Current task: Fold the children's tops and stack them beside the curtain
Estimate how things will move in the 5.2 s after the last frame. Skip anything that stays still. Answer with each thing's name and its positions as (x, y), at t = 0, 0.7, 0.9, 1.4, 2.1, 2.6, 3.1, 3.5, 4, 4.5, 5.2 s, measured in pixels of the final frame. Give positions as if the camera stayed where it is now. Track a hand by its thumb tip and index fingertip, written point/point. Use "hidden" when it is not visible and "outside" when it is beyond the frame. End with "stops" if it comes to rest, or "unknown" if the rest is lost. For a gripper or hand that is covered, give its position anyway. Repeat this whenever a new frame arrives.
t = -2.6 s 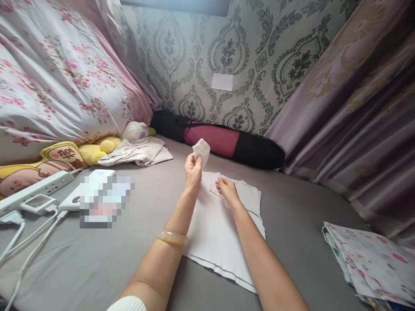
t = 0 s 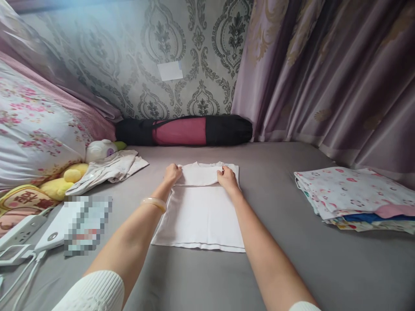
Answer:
left hand: (180, 167)/(179, 170) (179, 169)/(178, 170) (175, 169)/(176, 170) (200, 174)/(202, 168) (205, 178)/(205, 171) (203, 176)/(199, 170) (200, 175)/(194, 169) (201, 176)/(194, 169) (197, 178)/(193, 170) (199, 180)/(198, 170) (201, 181)/(200, 171)
right hand: (219, 171)/(217, 171) (223, 173)/(222, 171) (224, 173)/(222, 171) (209, 175)/(207, 168) (208, 179)/(207, 171) (210, 178)/(211, 170) (212, 177)/(215, 169) (213, 177)/(216, 170) (214, 177)/(217, 170) (211, 177)/(214, 167) (207, 179)/(208, 170)

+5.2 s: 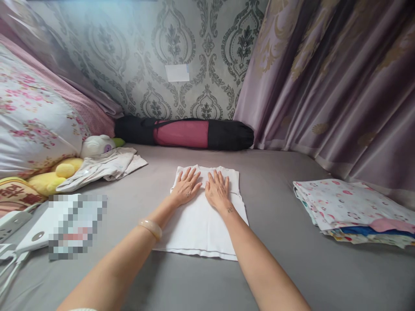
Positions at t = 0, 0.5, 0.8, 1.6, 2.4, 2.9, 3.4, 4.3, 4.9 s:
left hand: (201, 184)/(200, 174) (197, 182)/(195, 177) (177, 181)/(173, 180) (176, 189)/(173, 191) (172, 189)/(172, 189) (172, 189)/(171, 189) (187, 206)/(190, 194) (183, 224)/(186, 210) (188, 256)/(198, 231)
right hand: (207, 182)/(208, 174) (208, 183)/(209, 175) (234, 187)/(232, 182) (236, 197)/(237, 198) (241, 195)/(242, 194) (247, 197)/(240, 194) (224, 212)/(226, 197) (234, 226)/(229, 208) (221, 242)/(214, 222)

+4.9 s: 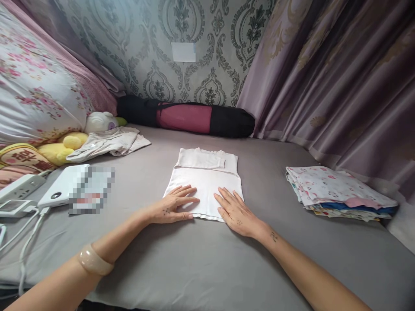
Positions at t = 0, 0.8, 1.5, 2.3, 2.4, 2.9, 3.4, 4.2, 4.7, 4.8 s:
white long-sleeved children's top: (206, 183) (205, 181) (207, 182) (206, 187) (206, 186) (207, 179) (209, 175) stops
left hand: (191, 217)/(200, 201) (198, 205)/(197, 209) (167, 207)/(184, 203) (166, 200)/(166, 203) (168, 192)/(166, 196) (176, 166)/(177, 169) (181, 158)/(181, 160) stops
right hand: (220, 209)/(214, 195) (219, 217)/(214, 208) (248, 212)/(230, 207) (249, 208)/(241, 213) (247, 201)/(241, 203) (242, 176)/(241, 177) (242, 168)/(240, 169) stops

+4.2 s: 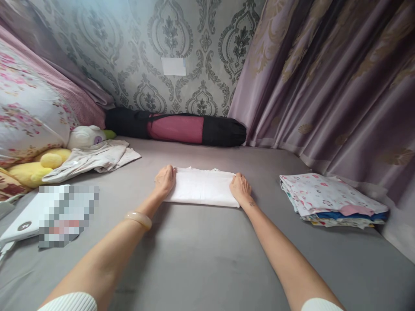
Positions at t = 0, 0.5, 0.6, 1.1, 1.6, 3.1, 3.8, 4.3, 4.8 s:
left hand: (175, 169)/(174, 173) (173, 170)/(172, 172) (173, 170)/(172, 173) (174, 171)/(171, 169) (202, 182)/(203, 174) (199, 183)/(193, 174) (191, 179)/(181, 173) (182, 177)/(176, 172) (182, 177)/(176, 172)
right hand: (236, 178)/(235, 178) (236, 177)/(236, 178) (237, 178)/(236, 179) (239, 177)/(237, 177) (205, 183)/(203, 173) (207, 183)/(212, 174) (215, 181)/(224, 175) (221, 180)/(230, 175) (221, 180)/(230, 175)

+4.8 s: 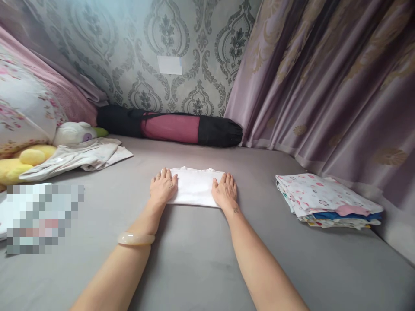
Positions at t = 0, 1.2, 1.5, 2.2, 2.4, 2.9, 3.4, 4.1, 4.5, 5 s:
left hand: (176, 176)/(169, 171) (186, 178)/(182, 175) (186, 179)/(182, 175) (194, 183)/(193, 177) (194, 183)/(192, 177) (193, 185)/(194, 180) (188, 181)/(187, 182) (163, 180)/(162, 181) stops
right hand: (216, 180)/(226, 174) (204, 180)/(211, 173) (203, 181)/(211, 174) (201, 184)/(202, 175) (201, 183)/(202, 174) (200, 184)/(201, 176) (199, 184)/(200, 176) (187, 181)/(193, 172) (178, 179)/(184, 171) (175, 179)/(183, 171)

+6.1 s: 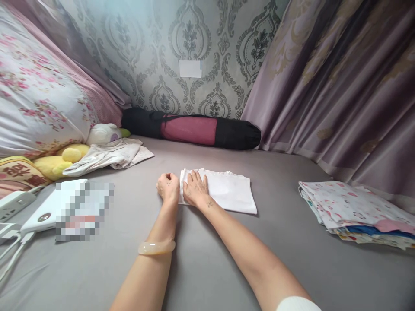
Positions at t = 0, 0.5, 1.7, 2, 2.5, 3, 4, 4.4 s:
left hand: (171, 175)/(173, 175) (167, 174)/(169, 174) (205, 185)/(206, 179) (209, 187)/(206, 177) (210, 187)/(206, 178) (205, 183)/(199, 177) (200, 182)/(194, 176) (199, 177)/(195, 178)
right hand: (184, 182)/(188, 173) (176, 184)/(180, 173) (208, 187)/(207, 177) (216, 185)/(218, 175) unknown

